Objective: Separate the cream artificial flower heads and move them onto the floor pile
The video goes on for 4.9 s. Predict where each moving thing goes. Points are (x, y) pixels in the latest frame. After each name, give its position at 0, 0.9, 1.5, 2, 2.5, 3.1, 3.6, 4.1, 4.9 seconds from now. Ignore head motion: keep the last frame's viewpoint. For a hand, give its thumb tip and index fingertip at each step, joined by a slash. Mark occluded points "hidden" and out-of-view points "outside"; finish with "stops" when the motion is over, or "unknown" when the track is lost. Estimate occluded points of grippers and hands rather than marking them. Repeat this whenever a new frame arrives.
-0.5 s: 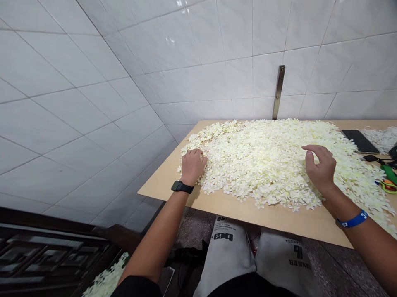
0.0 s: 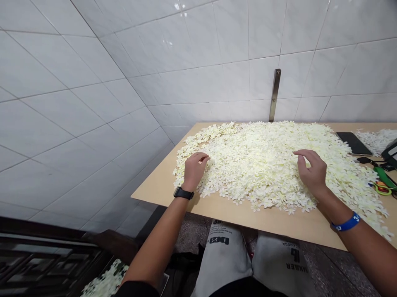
left hand: (208, 157)/(209, 159) (271, 162)/(277, 157) (272, 165)/(278, 162) (270, 162)/(271, 163) (274, 163)/(277, 162) (274, 166)/(278, 162) (278, 166)/(275, 166) (271, 162)/(275, 163) (274, 168)/(280, 167)
right hand: (301, 157)/(294, 155) (277, 163)/(275, 161) (280, 165)/(277, 162) (277, 165)/(277, 167) (281, 164)/(280, 158) (280, 161)/(280, 172) (277, 165)/(275, 172) (277, 164)/(275, 170) (277, 167)/(273, 163)

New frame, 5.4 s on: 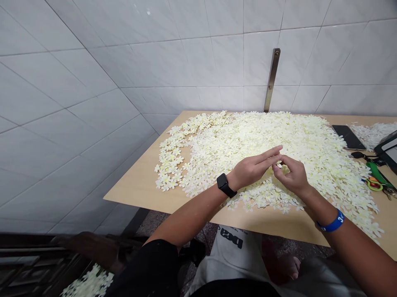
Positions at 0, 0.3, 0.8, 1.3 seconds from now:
left hand: (269, 166)/(286, 157) (269, 163)/(283, 157) (271, 166)/(272, 165) (272, 168)/(272, 165)
right hand: (275, 165)/(274, 165) (275, 164)/(273, 163) (276, 166)/(277, 177) (276, 165)/(279, 176)

